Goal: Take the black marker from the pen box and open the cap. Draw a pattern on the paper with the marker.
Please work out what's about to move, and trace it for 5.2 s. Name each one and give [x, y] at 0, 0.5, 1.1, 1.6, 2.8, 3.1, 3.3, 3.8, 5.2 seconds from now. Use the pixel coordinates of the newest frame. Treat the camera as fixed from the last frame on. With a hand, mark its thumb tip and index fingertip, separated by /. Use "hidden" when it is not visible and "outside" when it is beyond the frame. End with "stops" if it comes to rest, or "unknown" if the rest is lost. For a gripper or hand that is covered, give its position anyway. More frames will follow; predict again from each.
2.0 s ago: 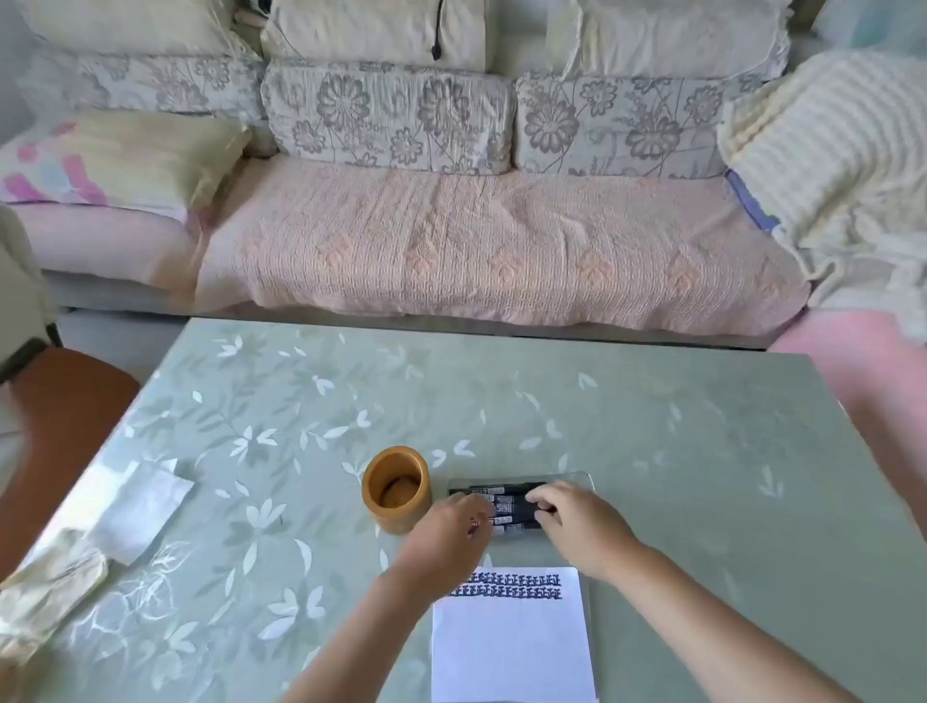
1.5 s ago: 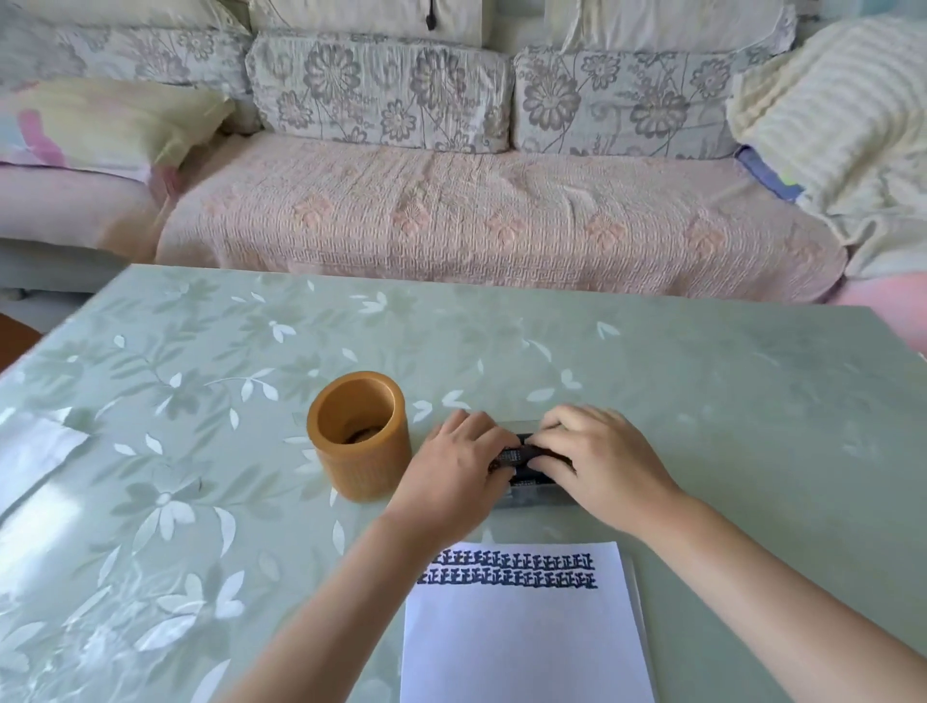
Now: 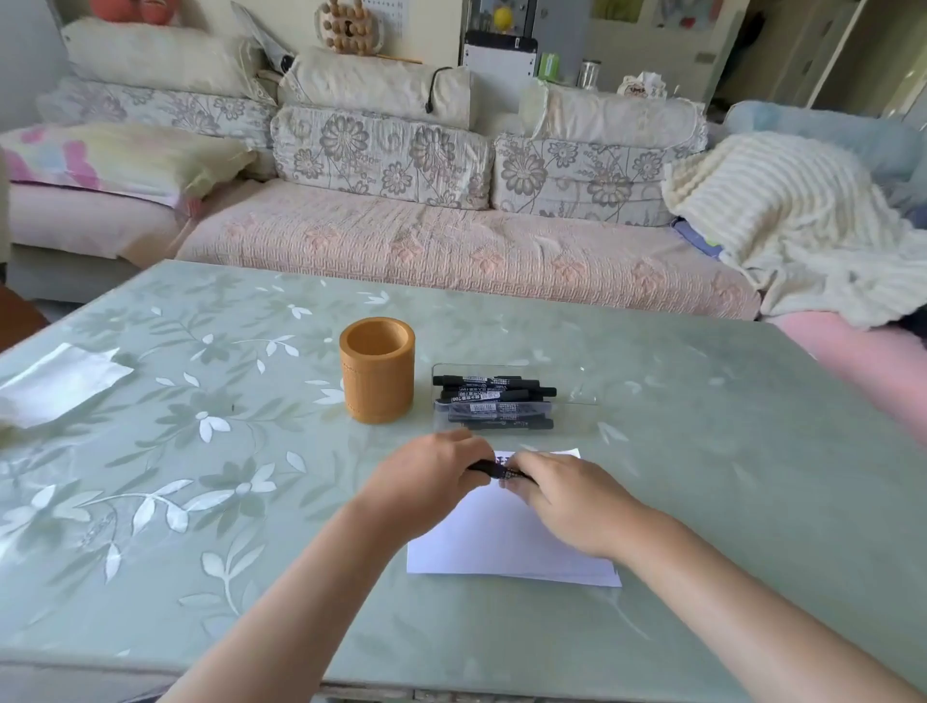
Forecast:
black marker: [501, 471] [484, 467] [508, 465] [499, 494] [496, 481] [494, 480] [492, 481] [491, 483] [495, 467]
black marker cap: [479, 465] [462, 465] [426, 445] [387, 474] [375, 476] stops
left hand: [488, 465]/[495, 456] [460, 465]/[458, 475] [424, 445]/[429, 451] [392, 483]/[400, 448] [445, 547]/[441, 513] [444, 548]/[440, 515] [446, 550]/[440, 515] [446, 549]/[441, 515] [448, 545]/[443, 506]
right hand: [507, 472]/[506, 476] [493, 470]/[516, 479] [511, 467]/[523, 482] [495, 515]/[497, 491] [452, 485]/[466, 487] [450, 484]/[466, 486] [447, 484]/[463, 488] [449, 487]/[467, 491] [457, 460]/[462, 454]

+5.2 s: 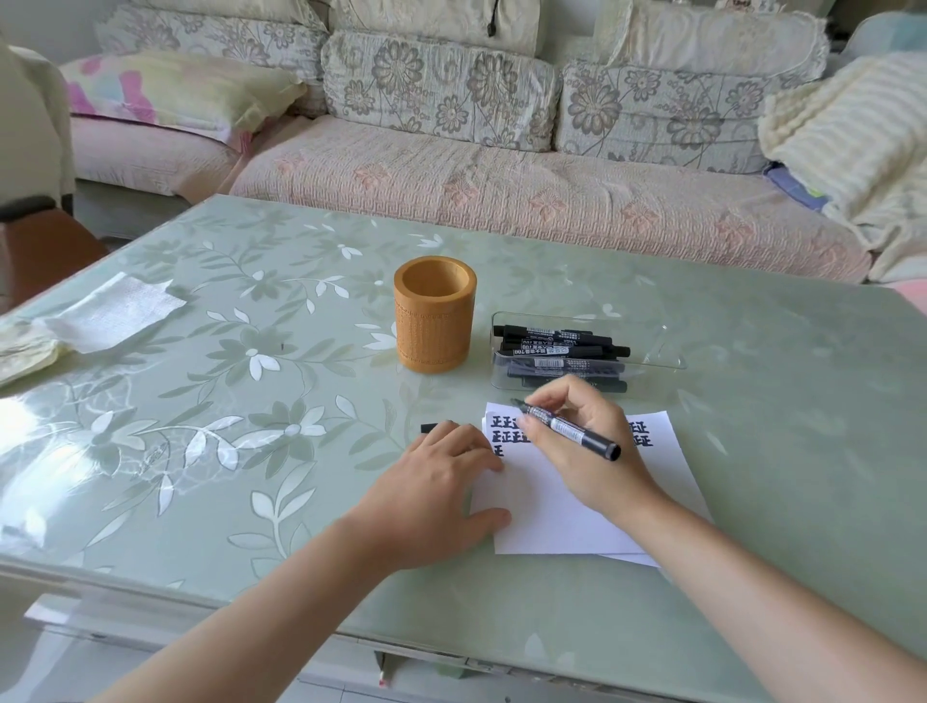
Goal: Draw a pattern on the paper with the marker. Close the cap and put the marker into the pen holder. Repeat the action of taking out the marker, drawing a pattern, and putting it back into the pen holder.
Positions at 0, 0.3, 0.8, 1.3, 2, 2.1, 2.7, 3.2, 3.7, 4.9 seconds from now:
black marker: [568, 431] [575, 415] [532, 409] [517, 424] [508, 401] [510, 389] [460, 233] [427, 286] stops
black marker: hidden hidden hidden hidden hidden hidden hidden hidden [526, 337] [597, 380]
black marker cap: [429, 428] [439, 429] [462, 404] [476, 417] hidden hidden hidden hidden hidden hidden
left hand: [511, 511]/[504, 467] [446, 431]/[445, 402] [455, 414]/[460, 406] [470, 423]/[477, 415] [492, 382]/[494, 395] [501, 360]/[497, 353] [453, 318]/[404, 274] [460, 325]/[418, 276] [453, 318]/[399, 265] [566, 428]/[556, 440]
right hand: [523, 419]/[530, 413] [579, 426]/[528, 375] [540, 419]/[526, 387] [529, 429]/[513, 413] [519, 408]/[511, 421] [523, 399]/[514, 404] [455, 229]/[456, 232] [467, 282]/[454, 275] [542, 335]/[538, 327] [596, 370]/[589, 369]

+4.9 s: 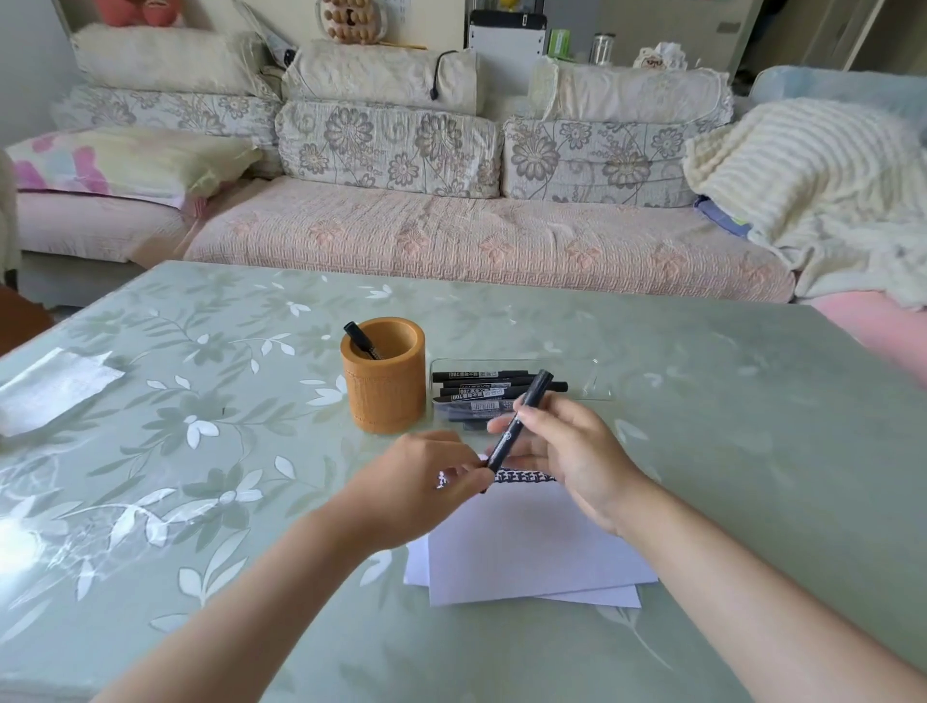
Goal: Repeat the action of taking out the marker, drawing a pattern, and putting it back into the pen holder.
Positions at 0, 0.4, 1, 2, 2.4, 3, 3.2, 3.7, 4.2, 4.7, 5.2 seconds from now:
black marker: [517, 422] [496, 449] [476, 474] [491, 463] [499, 465] [496, 486] [495, 486] [496, 491] [498, 486] [496, 490] [513, 432]
black marker cap: hidden [476, 442] [458, 473] [378, 471] [358, 459] [358, 459] [358, 459] [358, 459] [358, 459] [358, 459] [374, 456]
left hand: [487, 472]/[484, 484] [472, 457]/[481, 421] [458, 467]/[458, 475] [397, 475]/[394, 455] [435, 546]/[441, 517] [433, 551]/[440, 514] [435, 552]/[440, 515] [435, 549]/[441, 513] [435, 552]/[441, 511] [436, 551]/[442, 513] [405, 476]/[413, 456]
right hand: [517, 412]/[510, 412] [498, 449]/[501, 469] [478, 469]/[474, 462] [519, 456]/[460, 430] [469, 465]/[465, 454] [454, 487]/[477, 490] [454, 490]/[476, 493] [456, 494]/[479, 496] [456, 491]/[477, 494] [456, 497]/[479, 496] [489, 428]/[465, 411]

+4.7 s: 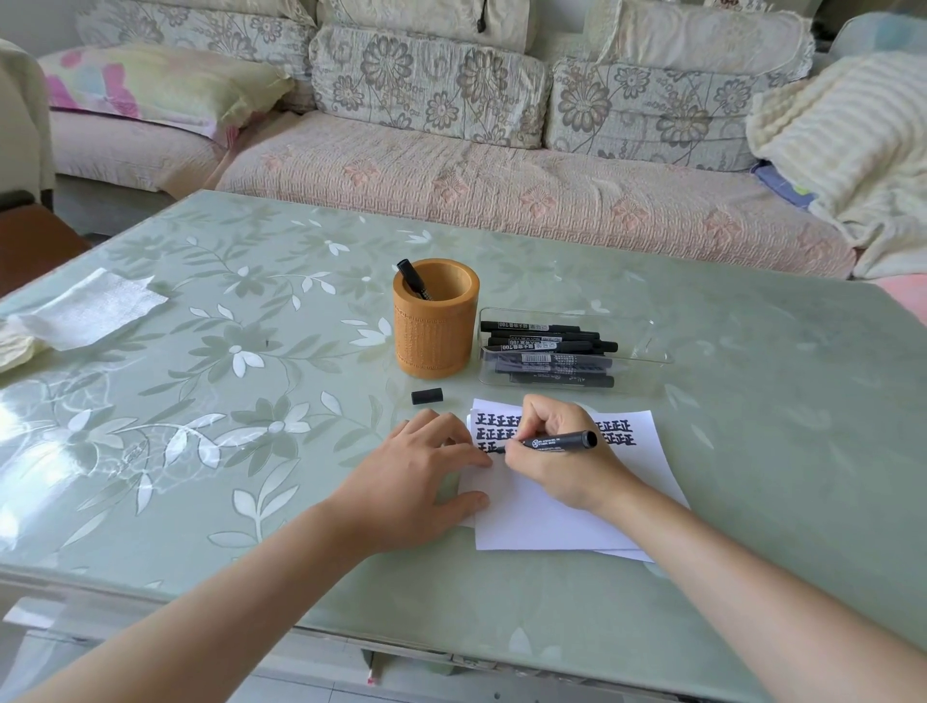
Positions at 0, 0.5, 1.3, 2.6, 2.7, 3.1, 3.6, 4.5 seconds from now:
black marker: [552, 442] [576, 384] [537, 399] [527, 371] [532, 341] [459, 222] [427, 278] [427, 278]
black marker cap: [426, 396] [442, 395] [469, 393] hidden hidden hidden hidden hidden
left hand: [487, 496]/[492, 460] [457, 421]/[465, 402] [462, 402]/[471, 393] [467, 335]/[471, 318] [435, 309]/[434, 273] [455, 314]/[404, 262] [458, 315]/[423, 264] [498, 422]/[492, 379]
right hand: [508, 446]/[533, 447] [548, 379]/[525, 359] [540, 405]/[523, 392] [538, 381]/[519, 371] [544, 356]/[522, 348] [458, 219]/[459, 210] [478, 279]/[463, 265] [545, 329]/[547, 327]

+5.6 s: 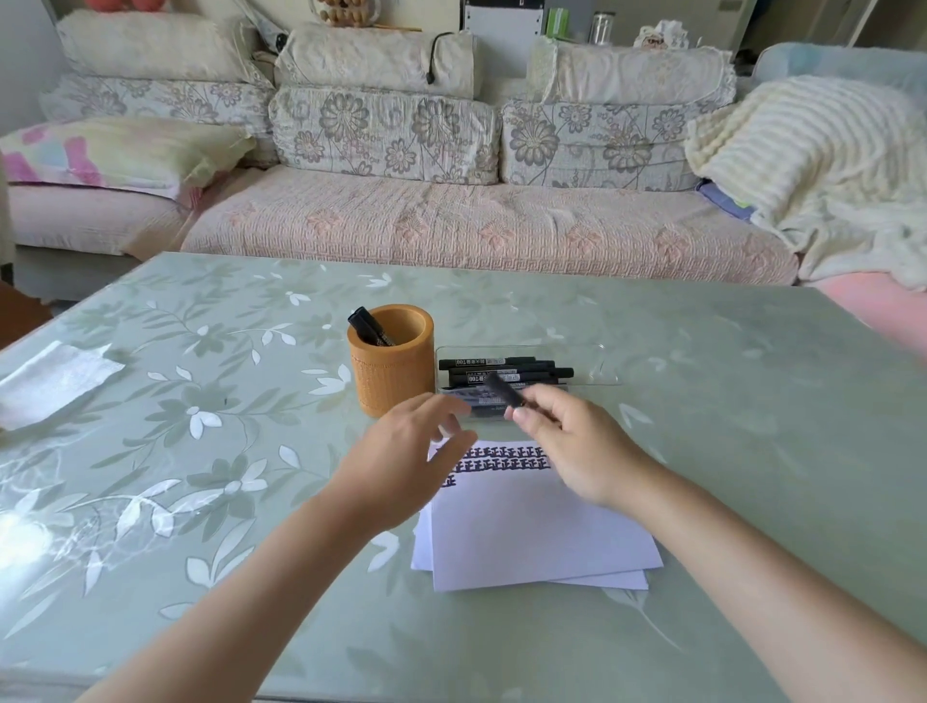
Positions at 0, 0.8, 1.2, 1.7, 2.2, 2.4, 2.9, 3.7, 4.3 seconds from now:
black marker: [513, 396] [487, 438] [482, 444] [504, 429] [502, 403] [510, 431] [515, 458] [514, 473] [516, 474]
black marker cap: [497, 383] [465, 440] [459, 444] [422, 440] [400, 454] stops
left hand: [472, 430]/[473, 412] [466, 443]/[467, 458] [458, 448]/[453, 462] [423, 439]/[414, 461] [410, 455]/[406, 445] [418, 453]/[411, 440] [450, 543]/[452, 503] stops
right hand: [517, 408]/[513, 421] [501, 438]/[503, 436] [491, 445]/[488, 442] [510, 429]/[498, 421] [524, 418]/[489, 424] [509, 441]/[474, 411] [476, 464]/[492, 466] [473, 478]/[497, 479] [476, 480]/[499, 482]

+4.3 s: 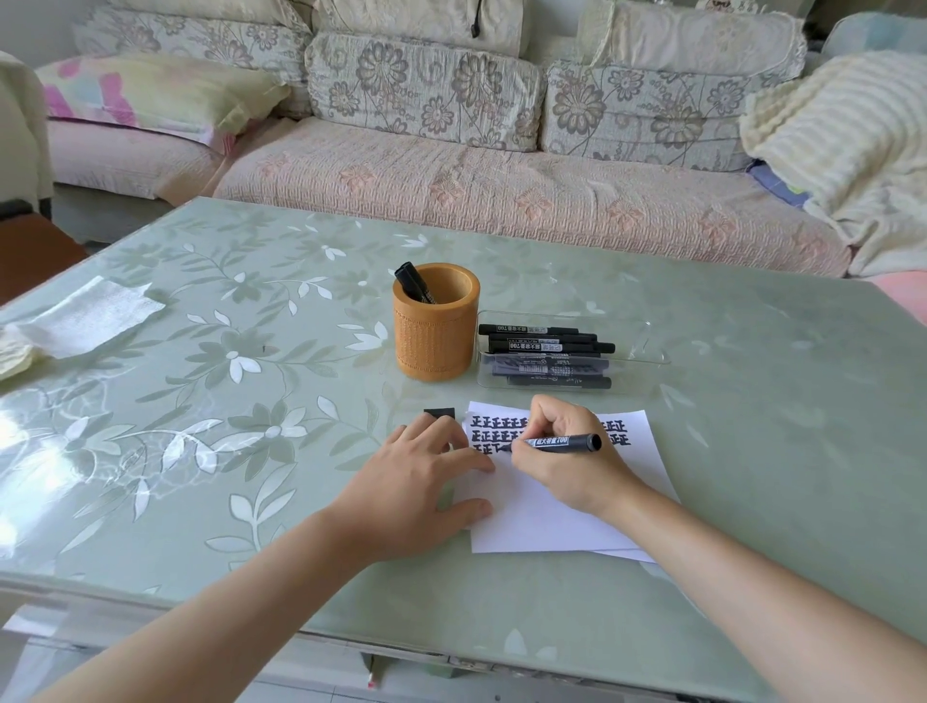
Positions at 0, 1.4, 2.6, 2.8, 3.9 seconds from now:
black marker: [559, 444] [554, 386] [519, 417] [521, 410] [431, 253]
black marker cap: [439, 413] [439, 416] [477, 415] hidden hidden
left hand: [489, 505]/[491, 467] [449, 415]/[449, 405] [475, 411]/[467, 426] [483, 401]/[479, 412] [445, 321]/[400, 262]
right hand: [517, 446]/[541, 449] [564, 395]/[540, 399] [513, 426]/[507, 415] [515, 414]/[523, 429] [435, 266]/[438, 267]

